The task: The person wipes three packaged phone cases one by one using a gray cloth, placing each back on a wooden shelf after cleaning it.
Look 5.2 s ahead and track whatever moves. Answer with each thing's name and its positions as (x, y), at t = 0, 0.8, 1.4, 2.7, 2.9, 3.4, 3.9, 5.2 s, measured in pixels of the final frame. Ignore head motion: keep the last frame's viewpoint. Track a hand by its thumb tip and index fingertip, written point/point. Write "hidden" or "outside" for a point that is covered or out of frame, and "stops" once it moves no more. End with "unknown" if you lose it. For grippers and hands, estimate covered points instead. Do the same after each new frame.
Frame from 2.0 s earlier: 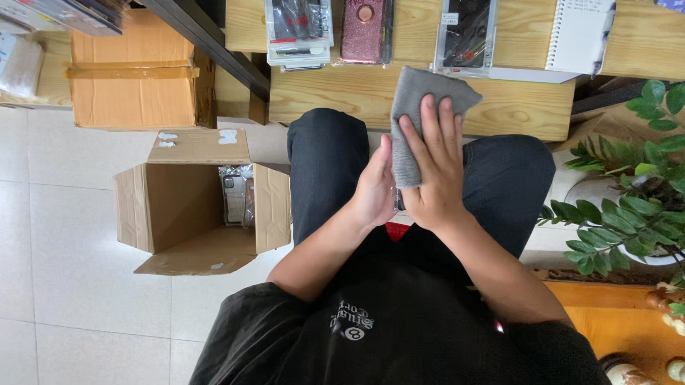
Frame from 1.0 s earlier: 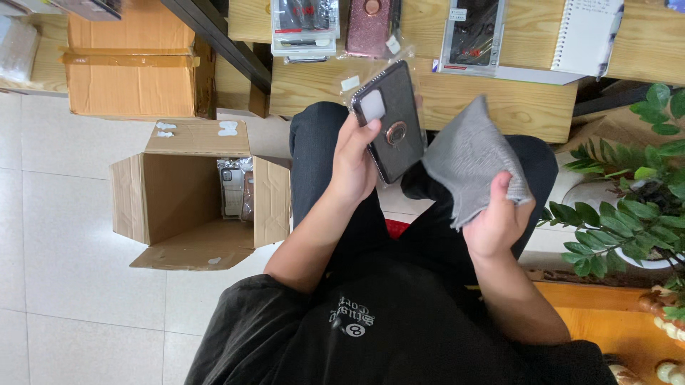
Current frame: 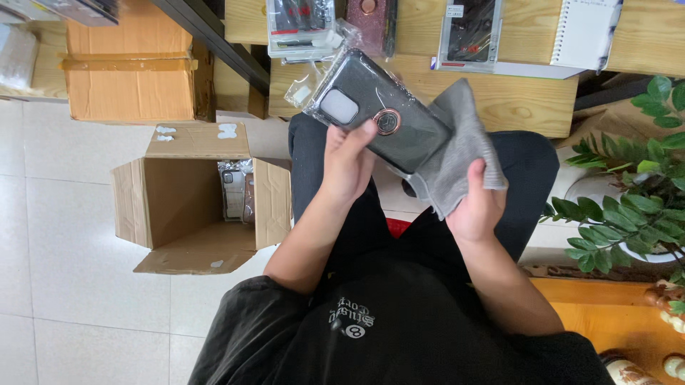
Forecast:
gray cloth: (460, 150) (436, 172) (418, 184) (428, 138) (476, 127) (373, 216) (405, 160) (435, 205)
black ring phone case in plastic sleeve: (377, 112) (386, 118) (362, 109) (406, 188) (415, 165) (390, 148) (389, 197) (406, 153)
left hand: (370, 123)/(370, 98) (388, 125)/(388, 111) (367, 117)/(358, 101) (404, 147)/(442, 150) (395, 142)/(434, 109) (382, 117)/(398, 99) (403, 135)/(417, 122) (386, 125)/(400, 116)
right hand: (474, 155)/(469, 138) (451, 178)/(457, 151) (448, 179)/(447, 168) (419, 145)/(418, 112) (482, 116)/(488, 68) (381, 243)/(362, 227) (403, 178)/(395, 157) (431, 203)/(425, 179)

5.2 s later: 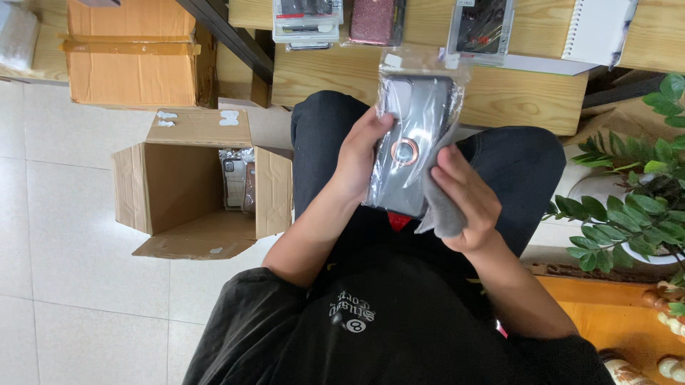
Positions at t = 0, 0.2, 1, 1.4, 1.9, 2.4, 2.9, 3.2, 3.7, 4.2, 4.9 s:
gray cloth: (439, 198) (468, 170) (443, 162) (439, 151) (485, 119) (432, 127) (474, 136) (471, 154) (500, 143) (406, 168) (460, 85)
black ring phone case in plastic sleeve: (411, 144) (421, 156) (415, 155) (417, 160) (423, 138) (402, 170) (419, 170) (419, 151) (405, 123) (413, 116) (433, 153)
left hand: (392, 115)/(406, 106) (410, 131)/(422, 124) (431, 152)/(443, 115) (426, 157)/(446, 144) (420, 149)/(438, 108) (423, 167)/(437, 168) (422, 154)/(428, 106) (412, 127)/(380, 101) (370, 95)/(422, 92) (346, 109)/(409, 90) (424, 149)/(434, 110)
right hand: (435, 196)/(430, 171) (463, 175)/(462, 139) (443, 183)/(440, 149) (446, 138)/(432, 113) (486, 146)/(492, 110) (423, 170)/(413, 140) (477, 133)/(470, 123) (487, 126)/(481, 109) (499, 209)/(517, 166) (391, 210)/(362, 184) (470, 82)/(469, 44)

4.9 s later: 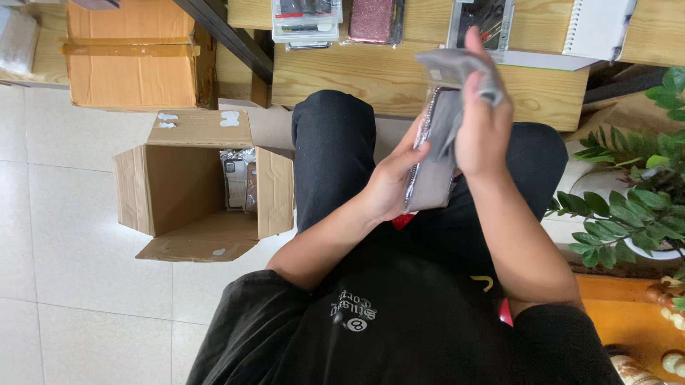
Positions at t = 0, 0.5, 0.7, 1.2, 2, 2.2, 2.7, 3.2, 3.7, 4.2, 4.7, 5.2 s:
gray cloth: (462, 80) (446, 177) (433, 179) (490, 99) (401, 191) (403, 186) (431, 135) (512, 85) (438, 130) (413, 128) (475, 130) (414, 139)
black ring phone case in plastic sleeve: (435, 150) (395, 111) (407, 119) (435, 145) (419, 114) (420, 110) (420, 190) (431, 149) (419, 175) (427, 162) (436, 147) (394, 179)
left hand: (426, 145)/(435, 106) (365, 98)/(389, 82) (374, 112)/(403, 99) (407, 137)/(425, 112) (351, 115)/(404, 83) (356, 121)/(410, 86) (395, 155)/(446, 113) (412, 153)/(419, 106) (429, 178)/(439, 120) (415, 159)/(435, 142) (432, 157)/(454, 121) (424, 159)/(438, 149)
right hand: (472, 77)/(471, 40) (447, 211)/(456, 161) (426, 201)/(435, 158) (492, 113)/(491, 63) (399, 202)/(379, 167) (404, 191)/(386, 158) (441, 124)/(429, 81) (548, 99)/(554, 53) (434, 140)/(435, 96) (389, 169)/(367, 144) (483, 114)/(468, 90) (409, 174)/(392, 143)

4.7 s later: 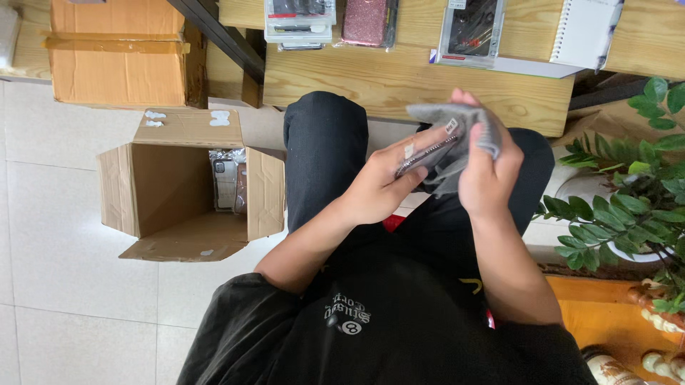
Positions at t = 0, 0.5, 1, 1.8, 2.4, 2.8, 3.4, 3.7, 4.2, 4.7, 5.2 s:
gray cloth: (466, 139) (406, 147) (464, 138) (434, 158) (467, 150) (486, 145) (476, 147) (398, 155) (427, 143) (495, 115) (432, 141)
black ring phone case in plastic sleeve: (428, 155) (386, 186) (388, 152) (409, 147) (424, 163) (449, 118) (426, 123) (455, 118) (487, 107) (441, 153) (430, 93)
left hand: (424, 164)/(446, 130) (416, 166)/(429, 156) (372, 123)/(374, 95) (408, 145)/(410, 119) (412, 155)/(417, 94) (406, 138)/(414, 108) (397, 125)/(407, 108) (387, 128)/(412, 120) (426, 168)/(433, 156) (421, 178)/(437, 138) (374, 131)/(389, 96)
right hand: (474, 123)/(459, 99) (401, 182)/(385, 151) (498, 138)/(487, 132) (435, 150)/(444, 116) (463, 122)/(472, 104) (520, 109)/(515, 102) (507, 165)/(506, 117) (374, 215)/(372, 177) (416, 167)/(416, 135) (493, 123)/(500, 89) (420, 193)/(418, 161)

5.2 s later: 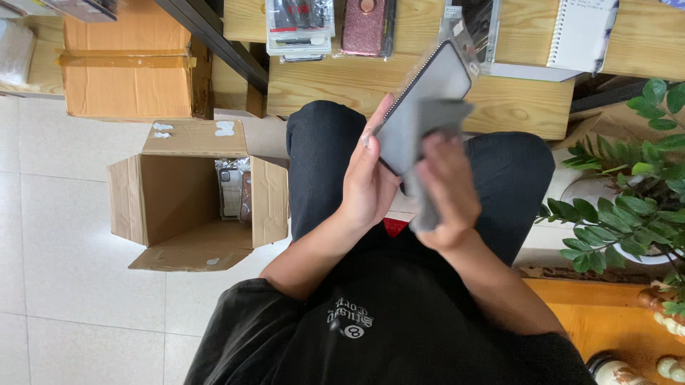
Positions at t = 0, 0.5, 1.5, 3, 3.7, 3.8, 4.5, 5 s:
gray cloth: (428, 144) (486, 86) (462, 156) (431, 175) (410, 154) (411, 153) (443, 144) (460, 122)
black ring phone case in plastic sleeve: (426, 98) (435, 120) (423, 145) (433, 141) (482, 16) (476, 13) stops
left hand: (372, 136)/(387, 102) (389, 162)/(407, 118) (413, 165)/(403, 143) (410, 161)/(405, 144) (478, 0)/outside outside (446, 125)/(446, 94) (365, 45)/(359, 65)
right hand: (417, 195)/(415, 164) (485, 96)/(492, 67) (471, 121)/(465, 112) (447, 133)/(436, 136) (418, 144)/(431, 164) (418, 144)/(428, 164) (460, 114)/(447, 121) (468, 106)/(468, 107)

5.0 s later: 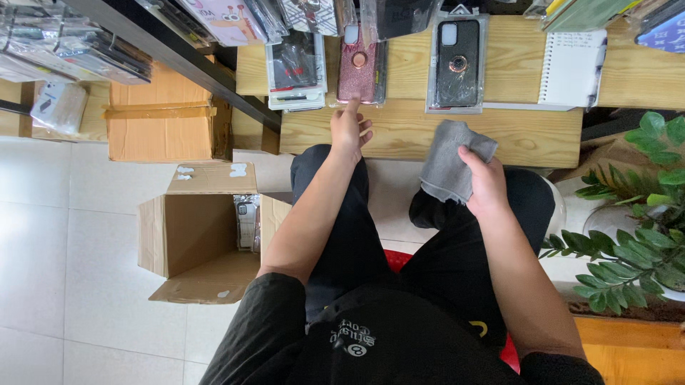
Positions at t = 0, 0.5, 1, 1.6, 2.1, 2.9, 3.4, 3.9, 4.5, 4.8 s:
gray cloth: (452, 160) (439, 168) (438, 171) (438, 183) (464, 167) (446, 183) (436, 192) (441, 194) (441, 192) (423, 209)
pink glitter phone case in plastic bag: (359, 64) (369, 66) (375, 66) (426, 121) (432, 138) (396, 165) (396, 187) (420, 166) (387, 185) (398, 162)
left hand: (358, 94)/(356, 110) (355, 98)/(350, 105) (362, 102)/(352, 103) (412, 162)/(410, 143) (408, 176)/(416, 142) (357, 193)/(376, 145) (371, 206)/(392, 145) (409, 221)/(390, 147) (360, 175)/(394, 171) (369, 159)/(390, 163)
right hand: (457, 146)/(459, 145) (441, 151)/(445, 151) (433, 154)/(439, 156) (433, 152)/(436, 157) (447, 147)/(439, 148) (450, 173)/(444, 179) (433, 162)/(426, 168) (436, 164)/(431, 168) (432, 162)/(427, 176) (431, 161)/(427, 160)

